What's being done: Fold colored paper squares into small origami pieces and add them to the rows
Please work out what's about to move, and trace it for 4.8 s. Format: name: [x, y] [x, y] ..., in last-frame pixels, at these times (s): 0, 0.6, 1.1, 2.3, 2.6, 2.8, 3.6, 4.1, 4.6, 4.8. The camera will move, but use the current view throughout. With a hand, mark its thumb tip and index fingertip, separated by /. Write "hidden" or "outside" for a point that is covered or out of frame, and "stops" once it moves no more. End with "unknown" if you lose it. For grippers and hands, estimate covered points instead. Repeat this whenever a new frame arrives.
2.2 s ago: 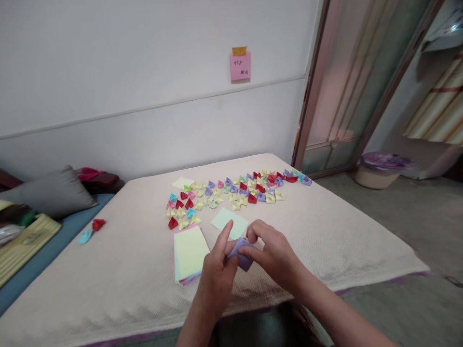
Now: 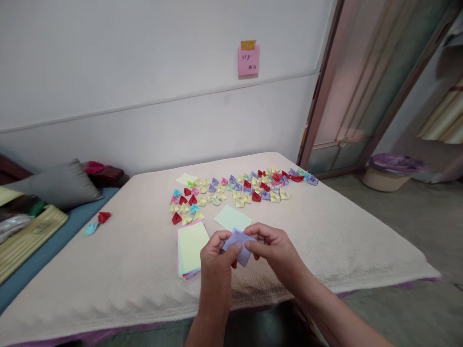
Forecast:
purple origami paper: [240, 245] [239, 242] [241, 237] [238, 237] [240, 237] [240, 238] [244, 240] [246, 241] [239, 239] [241, 236]
left hand: [241, 242]/[237, 239] [234, 241]/[232, 233] [230, 243]/[234, 244] [236, 241]/[225, 235] [237, 241]/[224, 233] [237, 240]/[223, 231] [235, 237]/[241, 250] [236, 238]/[237, 252] [235, 238]/[235, 249] [242, 242]/[243, 252]
right hand: [245, 243]/[244, 238] [248, 239]/[246, 232] [254, 242]/[253, 243] [250, 237]/[247, 236] [245, 241]/[249, 249] [245, 240]/[250, 251] [242, 242]/[247, 250] [242, 242]/[247, 252] [245, 241]/[252, 252] [246, 237]/[253, 249]

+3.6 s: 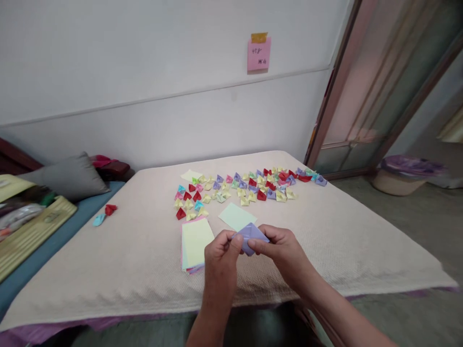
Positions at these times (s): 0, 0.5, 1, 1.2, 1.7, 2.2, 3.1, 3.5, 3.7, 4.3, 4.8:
purple origami paper: [251, 237] [252, 239] [246, 236] [248, 233] [245, 226] [254, 254] [249, 239] [248, 245] [248, 244] stops
left hand: [242, 234]/[247, 247] [243, 235]/[244, 250] [241, 235]/[241, 246] [248, 240]/[249, 250] [243, 235]/[237, 235] [244, 245]/[247, 235] [240, 238]/[241, 229] [249, 242]/[248, 235] [251, 241]/[250, 236] [242, 245]/[248, 250] [249, 251]/[250, 252]
right hand: [249, 239]/[254, 248] [248, 240]/[254, 250] [251, 238]/[258, 249] [253, 235]/[260, 247] [253, 232]/[260, 247] [256, 243]/[251, 237] [259, 240]/[254, 231] [258, 245]/[253, 239] [257, 245]/[254, 238] [259, 240]/[262, 242] [262, 239]/[259, 247]

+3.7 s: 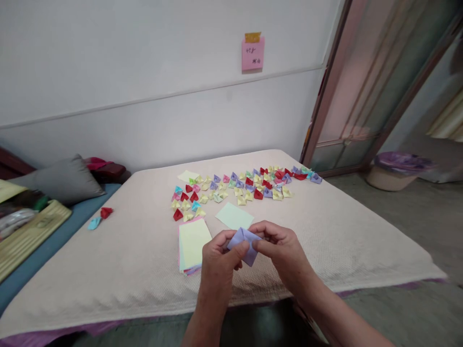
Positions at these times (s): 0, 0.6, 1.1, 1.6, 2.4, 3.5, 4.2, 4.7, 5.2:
left hand: [247, 241]/[246, 235] [238, 245]/[243, 250] [245, 251]/[246, 252] [244, 243]/[229, 231] [244, 243]/[232, 228] [253, 249]/[245, 233] [240, 239]/[242, 249] [245, 242]/[244, 251] [240, 240]/[240, 248]
right hand: [253, 244]/[249, 238] [254, 239]/[257, 241] [257, 239]/[254, 247] [254, 239]/[252, 241] [256, 242]/[255, 244] [251, 242]/[252, 248] [251, 240]/[252, 249] [247, 245]/[255, 253] [252, 236]/[252, 245]

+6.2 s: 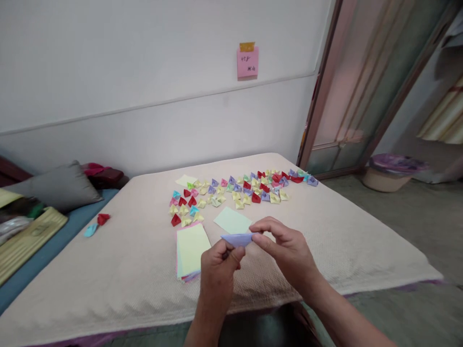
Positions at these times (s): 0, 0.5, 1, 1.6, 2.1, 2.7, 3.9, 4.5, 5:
purple origami paper: [238, 240] [244, 246] [245, 251] [243, 244] [243, 243] [238, 246] [240, 247] [241, 252] [239, 256]
left hand: [244, 247]/[243, 258] [246, 253]/[243, 265] [238, 243]/[242, 244] [250, 257]/[238, 235] [243, 250]/[246, 244] [229, 243]/[236, 252] [230, 243]/[233, 246] [238, 253]/[231, 240] [232, 250]/[233, 243]
right hand: [255, 235]/[253, 236] [251, 246]/[255, 249] [247, 248]/[253, 256] [250, 238]/[252, 238] [248, 239]/[249, 237] [244, 242]/[245, 243] [245, 248]/[245, 250] [247, 252]/[244, 253] [247, 253]/[245, 257]

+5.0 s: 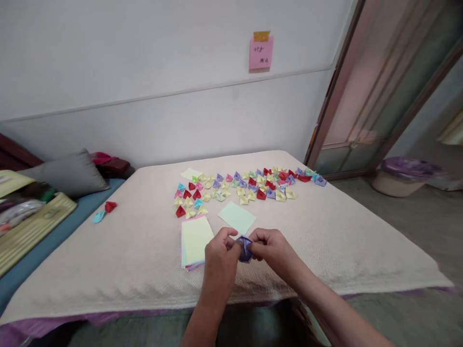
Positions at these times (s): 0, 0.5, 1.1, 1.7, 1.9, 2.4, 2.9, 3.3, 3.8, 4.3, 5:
purple origami paper: [245, 249] [244, 248] [247, 251] [249, 244] [250, 246] [251, 248] [249, 248] [248, 247] [248, 247] [245, 233] [251, 220]
left hand: [238, 242]/[239, 236] [238, 240]/[240, 229] [240, 243]/[241, 225] [245, 246]/[242, 228] [245, 245]/[242, 228] [245, 245]/[244, 228] [245, 250]/[246, 231] [243, 248]/[244, 228] [243, 243]/[242, 225] [229, 230]/[229, 226] [243, 241]/[242, 235]
right hand: [252, 246]/[251, 250] [252, 243]/[260, 254] [251, 241]/[254, 252] [258, 242]/[254, 244] [258, 244]/[255, 247] [260, 250]/[260, 252] [256, 251]/[261, 253] [258, 249]/[256, 251] [256, 245]/[259, 251] [253, 233]/[255, 242] [259, 220]/[259, 228]

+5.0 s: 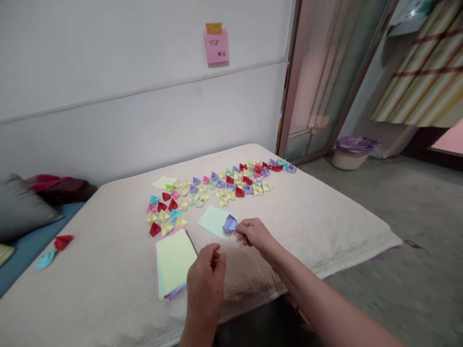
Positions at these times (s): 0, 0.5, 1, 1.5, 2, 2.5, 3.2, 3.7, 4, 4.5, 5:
purple origami paper: [230, 225] [242, 199] [242, 199] [242, 203] [212, 199] stops
light green paper square: [216, 222] [216, 222] [216, 222] [216, 222] [216, 222] [218, 221] [223, 227] [213, 233] [219, 229] [221, 228] [224, 235]
left hand: [222, 253]/[221, 246] [218, 257]/[220, 252] [235, 251]/[239, 250] [231, 208]/[237, 205] [215, 206]/[210, 202] [223, 224]/[219, 220] [213, 232]/[213, 244] [192, 236]/[193, 235] [212, 245]/[207, 227] [213, 240]/[212, 233] [207, 235]/[205, 243]
right hand: [237, 224]/[239, 232] [223, 241]/[225, 244] [278, 193]/[275, 195] [282, 192]/[282, 193] [273, 195]/[273, 196] [267, 196]/[267, 198] [246, 217]/[242, 208] [228, 229]/[233, 236] [228, 226]/[230, 232] [233, 221]/[239, 230] [235, 224]/[247, 233]

